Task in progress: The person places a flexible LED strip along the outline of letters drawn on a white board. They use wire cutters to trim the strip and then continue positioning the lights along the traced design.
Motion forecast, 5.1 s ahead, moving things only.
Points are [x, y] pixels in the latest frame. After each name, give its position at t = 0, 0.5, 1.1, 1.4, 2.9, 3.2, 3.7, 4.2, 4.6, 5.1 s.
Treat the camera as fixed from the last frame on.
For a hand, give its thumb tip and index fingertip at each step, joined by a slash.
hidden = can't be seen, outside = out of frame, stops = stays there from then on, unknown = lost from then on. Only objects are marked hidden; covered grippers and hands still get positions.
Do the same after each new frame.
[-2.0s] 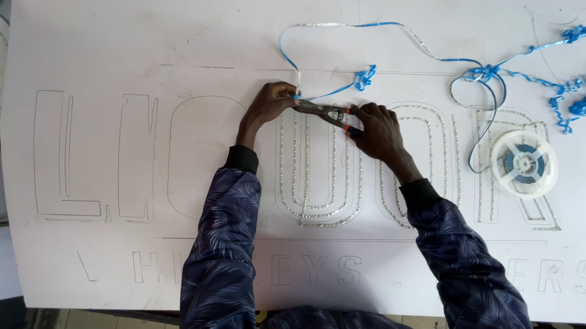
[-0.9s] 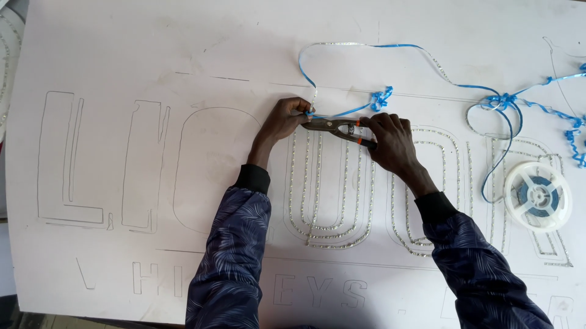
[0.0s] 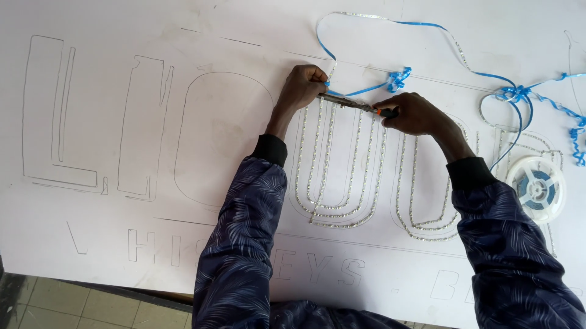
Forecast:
metal snips with black and orange handles: [357, 105] [358, 106] [369, 97] [357, 105] [535, 281] [569, 263] outside stops
flexible LED strip with blue backing: [443, 28] [444, 28] [442, 29] [446, 34] [432, 65] [449, 90] [445, 123] [450, 153] [446, 139] [445, 137]
curled blue backing tape piece: [396, 80] [396, 80] [395, 80] [395, 81] [395, 140] [418, 173] [438, 196] [445, 220] [435, 207] [436, 221]
left hand: [325, 90]/[329, 83] [324, 89]/[329, 82] [320, 91]/[324, 72] [317, 99]/[326, 78] [372, 212]/[375, 211] [432, 260]/[431, 253] [462, 282]/[457, 275] [467, 310]/[468, 301] [443, 292]/[446, 281] [369, 278]/[370, 279]
right hand: [386, 125]/[374, 109] [386, 124]/[374, 110] [378, 125]/[385, 101] [364, 128]/[384, 104] [529, 294]/[508, 285] [556, 282]/[545, 269] [573, 248]/outside [465, 308]/[463, 297] [457, 289]/[453, 280] [551, 261]/[547, 256]

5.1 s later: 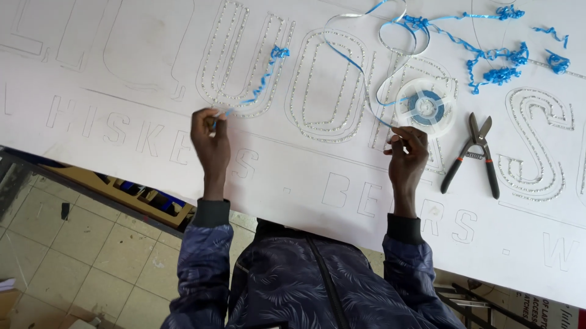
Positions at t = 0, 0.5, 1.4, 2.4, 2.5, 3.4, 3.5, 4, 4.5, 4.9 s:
flexible LED strip with blue backing: [330, 38] [334, 28] [334, 28] [334, 28] [334, 28] [335, 39] [336, 46] [356, 74] [303, 68] [329, 88]
curled blue backing tape piece: [273, 62] [272, 62] [253, 111] [350, 136] [466, 85] stops
left hand: [221, 116]/[218, 112] [251, 106]/[241, 87] [237, 102]/[232, 89] [307, 149]/[312, 144] [319, 153]/[323, 147] [372, 173]/[372, 162] [374, 166]/[365, 148] [355, 138]/[341, 116] [270, 102]/[266, 83] [317, 136]/[305, 117]
right hand: [397, 135]/[393, 130] [304, 164]/[301, 158] [254, 108]/[244, 93] [390, 137]/[388, 127] [481, 120]/[509, 134] [377, 148]/[379, 140] [375, 149]/[374, 142] [355, 165]/[351, 164] [364, 166]/[360, 165] [355, 152]/[355, 148]

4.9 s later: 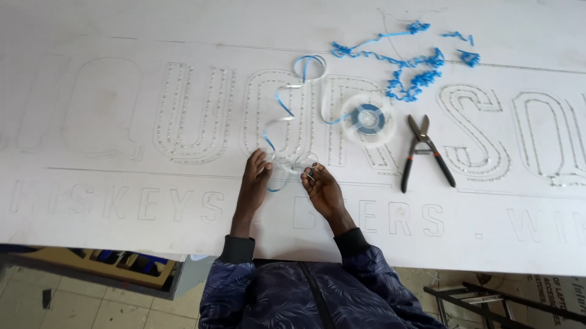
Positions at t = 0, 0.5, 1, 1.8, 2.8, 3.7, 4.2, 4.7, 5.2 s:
flexible LED strip with blue backing: [278, 119] [265, 115] [258, 112] [237, 169] [174, 217] [105, 214] [145, 191] [168, 182] [169, 155]
left hand: [271, 163]/[259, 149] [243, 170]/[243, 160] [209, 170]/[209, 162] [187, 264]/[190, 253] outside/[24, 315] outside outside outside outside
right hand: [314, 170]/[313, 166] [262, 173]/[260, 172] [237, 165]/[237, 162] [197, 259]/[194, 255] [13, 327]/outside outside outside [48, 237]/[47, 239] [195, 179]/[193, 171]

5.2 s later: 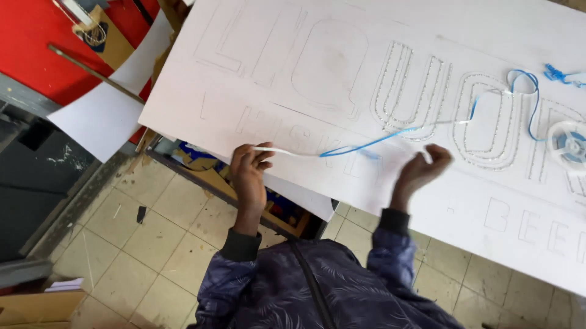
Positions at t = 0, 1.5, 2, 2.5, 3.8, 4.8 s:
flexible LED strip with blue backing: [421, 127] [323, 95] [279, 94] [230, 67] [226, 48] [312, 74]
left hand: [250, 150]/[251, 148] [204, 113]/[207, 113] [105, 83]/[103, 82] [119, 62]/[127, 59] outside outside
right hand: [420, 156]/[435, 149] [200, 116]/[201, 113] [163, 114]/[167, 116] [148, 68]/[156, 51] [160, 37]/[165, 33] [232, 33]/[241, 24]

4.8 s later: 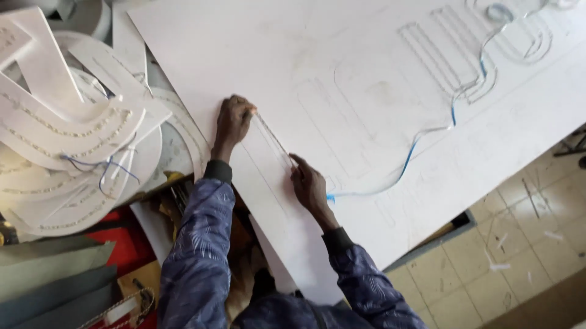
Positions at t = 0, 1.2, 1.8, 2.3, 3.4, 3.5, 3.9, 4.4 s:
flexible LED strip with blue backing: [430, 131] [431, 141] [429, 142] [428, 141] [429, 152] stops
left hand: [253, 110]/[254, 112] [253, 111]/[256, 109] [252, 110]/[252, 105] [253, 109]/[254, 108] [276, 138]/[266, 120] [283, 150]/[272, 130] [294, 163]/[276, 137] [300, 176]/[281, 148]
right hand: [296, 169]/[290, 153] [294, 170]/[289, 158] [296, 171]/[288, 157] [295, 173]/[286, 159] [296, 178]/[287, 162] [296, 179]/[287, 163] [308, 190]/[308, 178] [308, 194]/[309, 190]

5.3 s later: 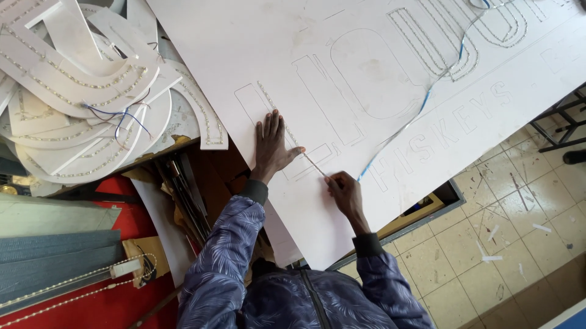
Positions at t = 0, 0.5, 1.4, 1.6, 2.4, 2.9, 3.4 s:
flexible LED strip with blue backing: [417, 117] [412, 136] [409, 138] [409, 137] [409, 137] [411, 133] [411, 128]
left hand: [306, 150]/[281, 117] [307, 152]/[280, 118] [304, 157]/[296, 138] [303, 159]/[295, 141] [301, 160]/[297, 152] [286, 123]/[292, 121] [274, 102]/[280, 101]
right hand: [325, 177]/[327, 180] [320, 172]/[322, 162] [311, 169]/[312, 165] [311, 169]/[312, 166] [313, 167]/[310, 164] stops

